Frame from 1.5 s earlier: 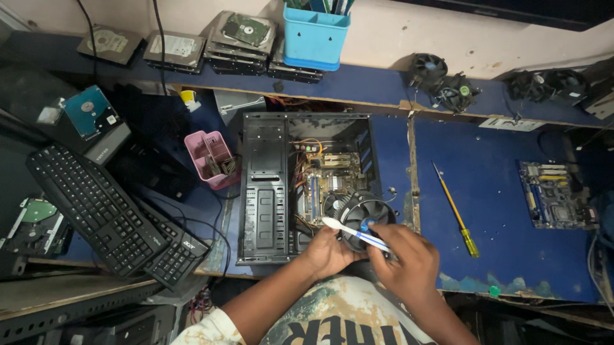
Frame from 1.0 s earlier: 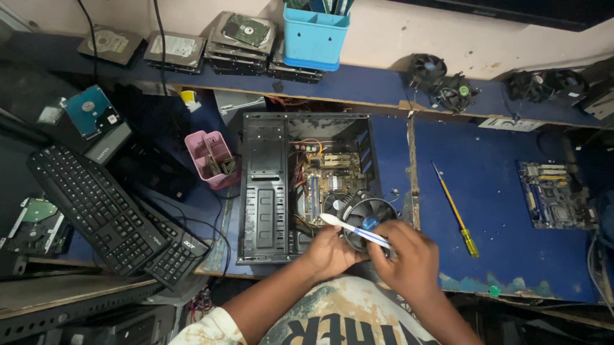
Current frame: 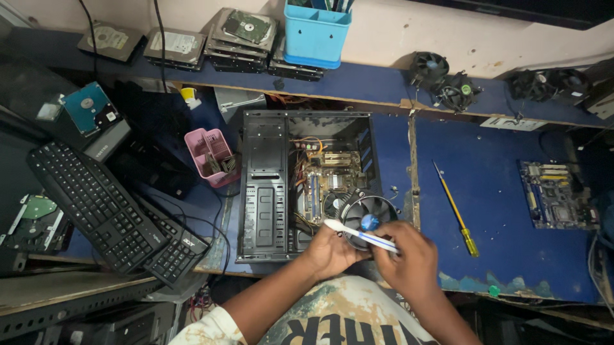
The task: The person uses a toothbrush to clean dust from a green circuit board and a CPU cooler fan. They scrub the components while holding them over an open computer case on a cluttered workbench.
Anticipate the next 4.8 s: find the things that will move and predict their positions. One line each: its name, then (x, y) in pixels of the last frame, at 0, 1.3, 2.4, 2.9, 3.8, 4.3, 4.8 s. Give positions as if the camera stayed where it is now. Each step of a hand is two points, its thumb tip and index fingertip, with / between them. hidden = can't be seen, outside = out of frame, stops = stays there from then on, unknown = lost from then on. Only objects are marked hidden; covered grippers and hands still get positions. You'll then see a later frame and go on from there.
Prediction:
white and blue toothbrush: (362, 236) (361, 238) (367, 244) (358, 237) (381, 234) (376, 246) (371, 262)
left hand: (336, 219)/(367, 221) (333, 222)/(368, 221) (343, 222)/(366, 224) (346, 233)/(358, 226) (350, 238)/(369, 220) (359, 239)/(355, 207) (362, 240)/(357, 211)

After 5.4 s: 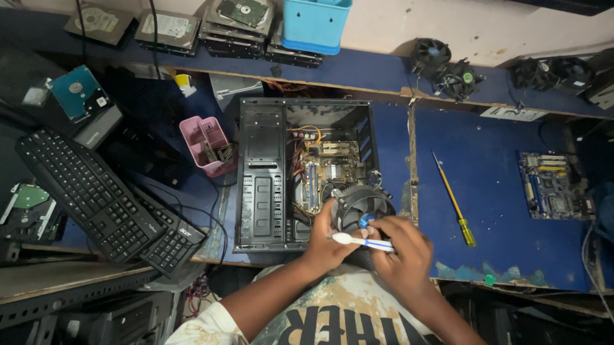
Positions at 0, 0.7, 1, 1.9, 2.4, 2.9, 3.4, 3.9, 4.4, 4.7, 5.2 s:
white and blue toothbrush: (365, 242) (360, 243) (356, 241) (372, 257) (362, 245) (371, 252) (369, 260) (355, 242) (360, 252) (360, 256) (365, 265)
left hand: (364, 233)/(353, 202) (368, 239)/(358, 209) (367, 242)/(358, 208) (369, 234)/(364, 205) (372, 238)/(360, 208) (370, 235)/(361, 207) (370, 233)/(363, 207) (367, 228)/(358, 204) stops
right hand: (373, 231)/(377, 221) (374, 229)/(380, 222) (371, 233)/(382, 225) (378, 228)/(384, 219) (375, 228)/(385, 224) (380, 229)/(389, 227) (378, 226)/(381, 220) (373, 222)/(381, 218) (376, 224)/(382, 223) (376, 227)/(384, 222) (378, 236)/(386, 231)

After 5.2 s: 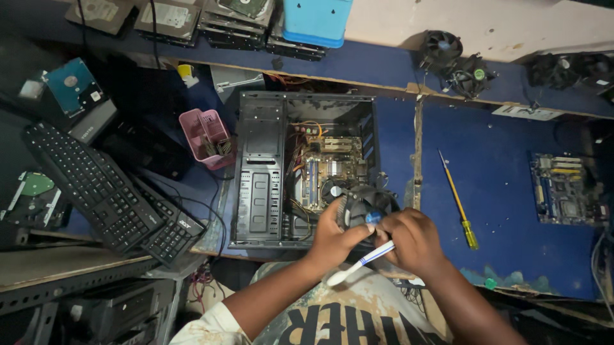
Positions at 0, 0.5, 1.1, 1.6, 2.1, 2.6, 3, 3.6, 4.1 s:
white and blue toothbrush: (363, 263) (431, 237) (464, 216) (456, 197) (414, 193) (401, 202) (395, 217) (407, 244) (407, 244)
black CPU cooler fan with blue sticker: (368, 211) (362, 205) (368, 216) (373, 217) (365, 215) (346, 204) (349, 204) (366, 196) (389, 59)
left hand: (363, 221)/(359, 201) (362, 218)/(352, 192) (370, 232)/(358, 200) (371, 231)/(358, 201) (366, 227)/(346, 197) (348, 216)/(337, 195) (350, 215)/(340, 195) (354, 199)/(345, 177) (340, 212)/(326, 191)
right hand: (377, 234)/(385, 229) (400, 236)/(399, 232) (407, 237)/(415, 227) (424, 212)/(429, 209) (423, 215)/(414, 209) (400, 216)/(403, 209) (394, 221)/(397, 214) (365, 221)/(375, 164) (377, 81)/(391, 44)

